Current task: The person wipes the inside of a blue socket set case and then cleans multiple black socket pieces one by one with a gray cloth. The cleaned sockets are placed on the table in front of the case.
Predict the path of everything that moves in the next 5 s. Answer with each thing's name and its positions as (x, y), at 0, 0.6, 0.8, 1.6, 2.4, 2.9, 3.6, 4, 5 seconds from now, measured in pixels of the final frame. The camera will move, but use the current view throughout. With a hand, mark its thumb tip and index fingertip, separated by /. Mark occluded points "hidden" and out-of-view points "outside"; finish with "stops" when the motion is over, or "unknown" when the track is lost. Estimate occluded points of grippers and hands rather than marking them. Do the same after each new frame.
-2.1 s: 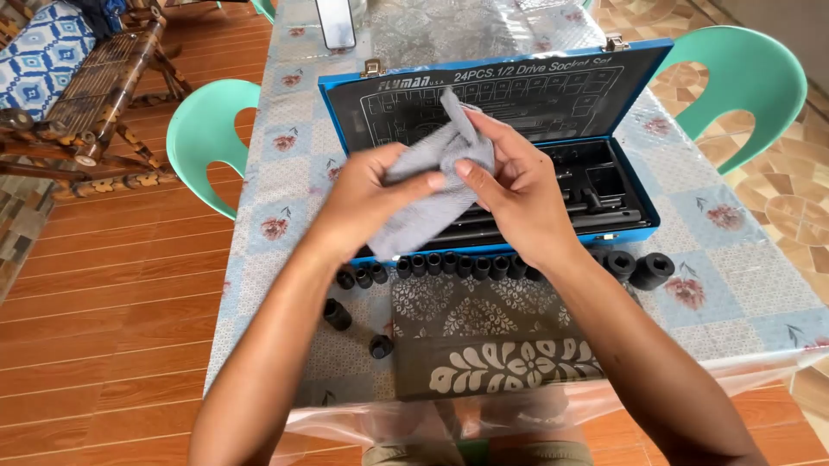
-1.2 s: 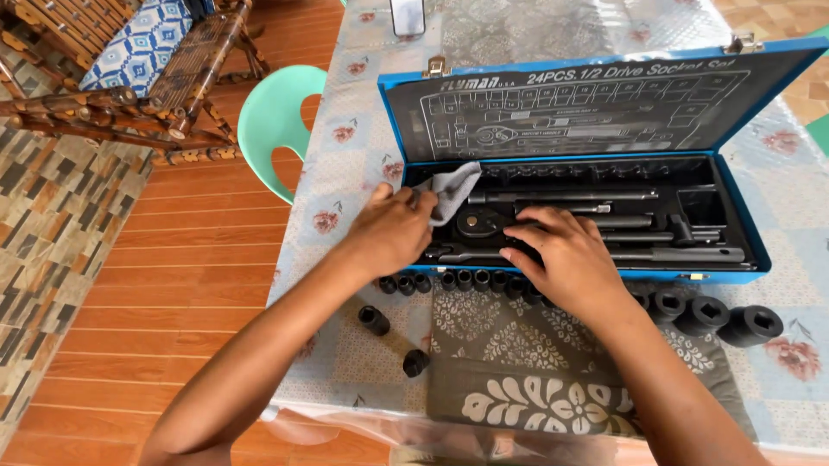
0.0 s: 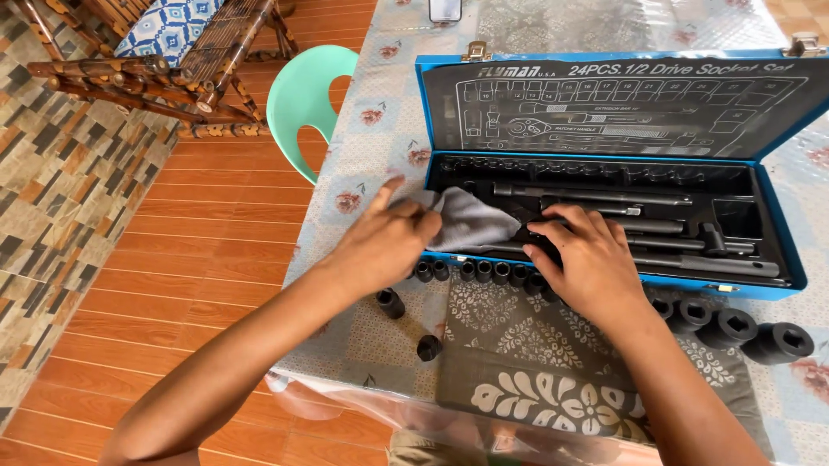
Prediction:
gray cloth: (464, 219) (461, 160) (461, 163) (734, 183) (535, 149) (729, 148) (480, 91) (632, 96) (516, 104)
left hand: (419, 237)/(433, 231) (474, 199)/(448, 168) (467, 205)/(451, 179) (730, 165)/(743, 160) (499, 176)/(534, 143) (686, 152)/(731, 134) (459, 104)/(490, 91) (623, 143)/(669, 117) (479, 142)/(497, 122)
right hand: (532, 252)/(531, 230) (532, 254)/(533, 231) (533, 253)/(533, 232) (537, 256)/(540, 233) (538, 253)/(545, 234) (540, 255)/(546, 236) (539, 253)/(549, 234) (540, 252)/(550, 231) (537, 253)/(544, 235)

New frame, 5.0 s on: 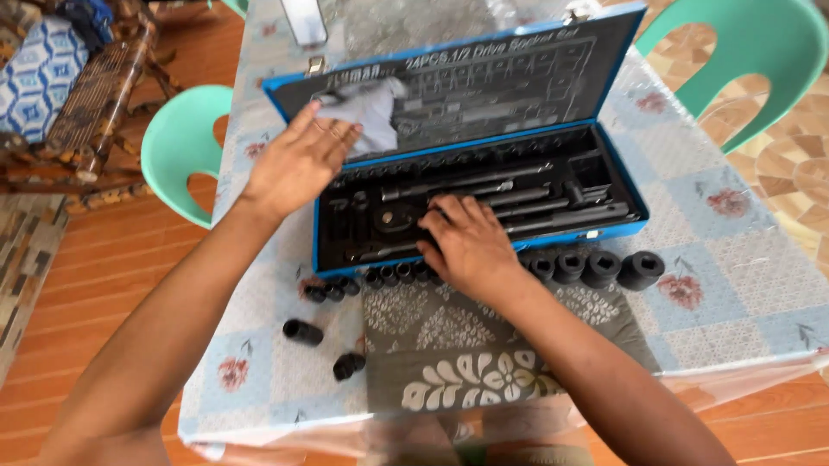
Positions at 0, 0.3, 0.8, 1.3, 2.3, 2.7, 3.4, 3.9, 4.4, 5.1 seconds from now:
gray cloth: (368, 113) (334, 178) (383, 276) (445, 359) (466, 362) (459, 346) (460, 257) (439, 315) (446, 321) (457, 332)
large black socket: (640, 269) (640, 269) (640, 269) (640, 269) (640, 269) (642, 273) (525, 251) (502, 306) (511, 308) (509, 316)
left hand: (345, 155)/(354, 133) (314, 182)/(334, 169) (352, 262)/(372, 243) (438, 425)/(447, 372) (460, 379)/(472, 374) (379, 364)/(444, 317) (462, 317)/(481, 310) (452, 349)/(455, 326) (435, 346)/(429, 361) (411, 345)/(430, 365)
right hand: (423, 247)/(428, 228) (414, 245)/(417, 221) (426, 264)/(428, 258) (473, 310)/(477, 307) (630, 278)/(664, 241) (627, 295)/(639, 259) (514, 282)/(541, 237) (497, 342)/(510, 294) (501, 340)/(517, 300) (497, 345)/(510, 307)

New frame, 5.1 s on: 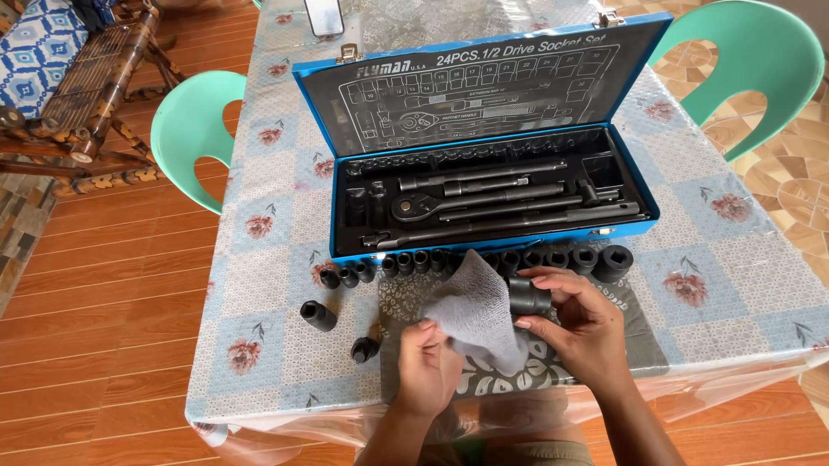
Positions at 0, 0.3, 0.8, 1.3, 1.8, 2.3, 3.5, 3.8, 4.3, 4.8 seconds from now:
gray cloth: (477, 313) (487, 323) (492, 336) (486, 337) (489, 339) (502, 341) (513, 331) (517, 334) (463, 310) (472, 313)
large black socket: (528, 299) (527, 296) (515, 314) (505, 307) (508, 310) (510, 307) hidden hidden (532, 294) (535, 288)
left hand: (431, 325)/(450, 344) (475, 331)/(480, 346) (512, 337)/(507, 317) (492, 327)/(493, 307) (497, 334)/(500, 321) (502, 335)/(506, 322) (503, 332)/(503, 304) (506, 337)/(508, 312) (458, 323)/(473, 298) (479, 323)/(483, 301)
right hand: (519, 325)/(534, 288) (527, 320)/(537, 287) (517, 336)/(510, 299) (512, 336)/(505, 292) (518, 325)/(503, 307) (523, 316)/(507, 307) (506, 365)/(508, 293) (517, 327)/(513, 304) (530, 322)/(555, 290) (528, 315)/(557, 272)

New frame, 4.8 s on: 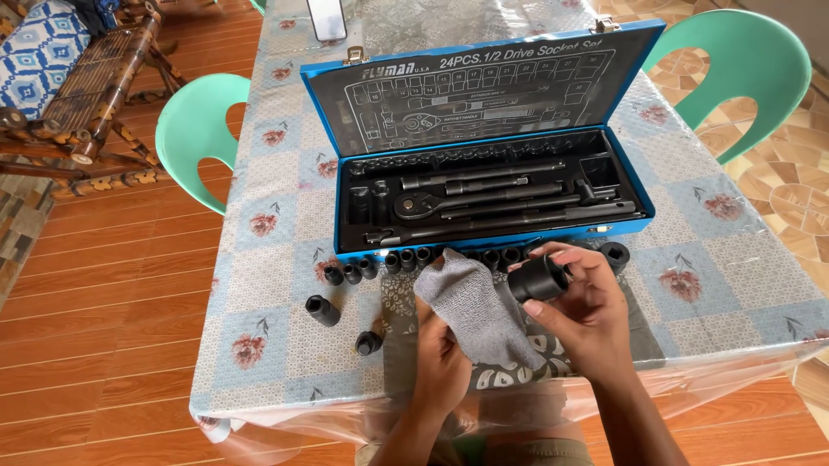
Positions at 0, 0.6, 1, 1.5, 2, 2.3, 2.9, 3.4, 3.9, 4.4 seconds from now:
gray cloth: (474, 308) (456, 309) (456, 308) (453, 300) (463, 302) (473, 314) (460, 309) (470, 316) stops
large black socket: (536, 281) (498, 315) (491, 300) (490, 298) (502, 291) (507, 300) (492, 293) (501, 300) (492, 292) (496, 298)
left hand: (481, 318)/(485, 297) (457, 318)/(473, 303) (475, 319)/(474, 303) (468, 305)/(463, 279) (477, 314)/(482, 312) (482, 320)/(484, 298) (477, 308)/(472, 274) (483, 316)/(479, 279) (479, 314)/(470, 272) (478, 314)/(477, 289)
right hand: (529, 309)/(556, 267) (484, 328)/(488, 305) (493, 324)/(498, 282) (491, 326)/(501, 287) (503, 314)/(501, 271) (518, 292)/(507, 315) (491, 317)/(494, 277) (511, 296)/(493, 308) (491, 318)/(491, 273) (508, 296)/(495, 312)

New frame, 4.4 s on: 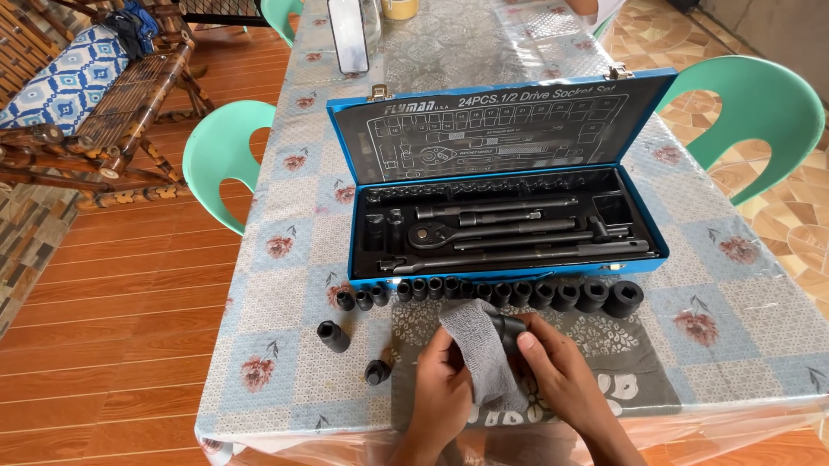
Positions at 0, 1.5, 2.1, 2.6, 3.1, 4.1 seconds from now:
left hand: (491, 349)/(490, 323) (495, 351)/(489, 320) (503, 361)/(493, 324) (500, 355)/(493, 323) (494, 351)/(482, 317) (500, 360)/(493, 322)
right hand: (521, 332)/(508, 347) (514, 338)/(504, 325) (528, 329)/(513, 346) (530, 331)/(533, 358) (518, 346)/(511, 317) (526, 330)/(503, 346)

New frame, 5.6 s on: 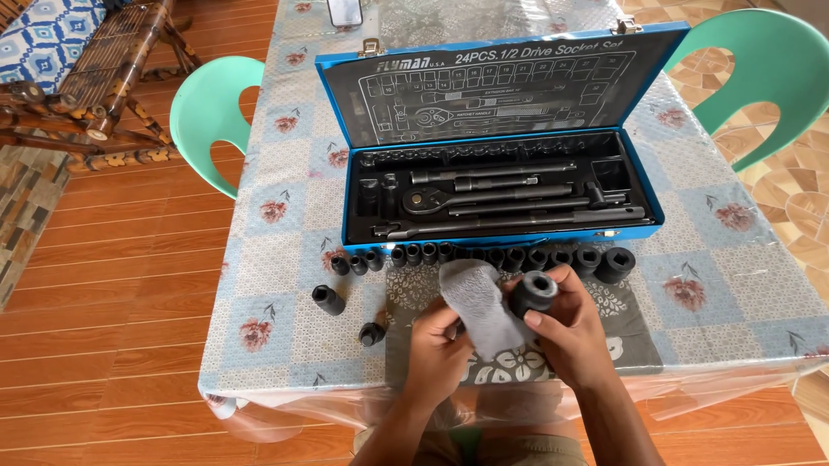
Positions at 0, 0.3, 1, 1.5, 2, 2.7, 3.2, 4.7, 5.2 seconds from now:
large black socket: (532, 294) (526, 304) (493, 308) (513, 313) (488, 321) (508, 304) (504, 304) (508, 296) (519, 291)
left hand: (495, 323)/(498, 308) (516, 338)/(504, 307) (481, 318)/(481, 308) (499, 323)/(493, 298) (454, 313)/(473, 339) (507, 329)/(505, 307) (489, 317)/(492, 314) (488, 312)/(489, 316) (473, 314)/(488, 315)
right hand: (524, 316)/(537, 289) (514, 324)/(520, 285) (498, 331)/(487, 293) (495, 330)/(495, 298) (487, 347)/(490, 306) (517, 301)/(509, 318) (505, 315)/(497, 285) (521, 300)/(507, 299) (523, 308)/(528, 262)

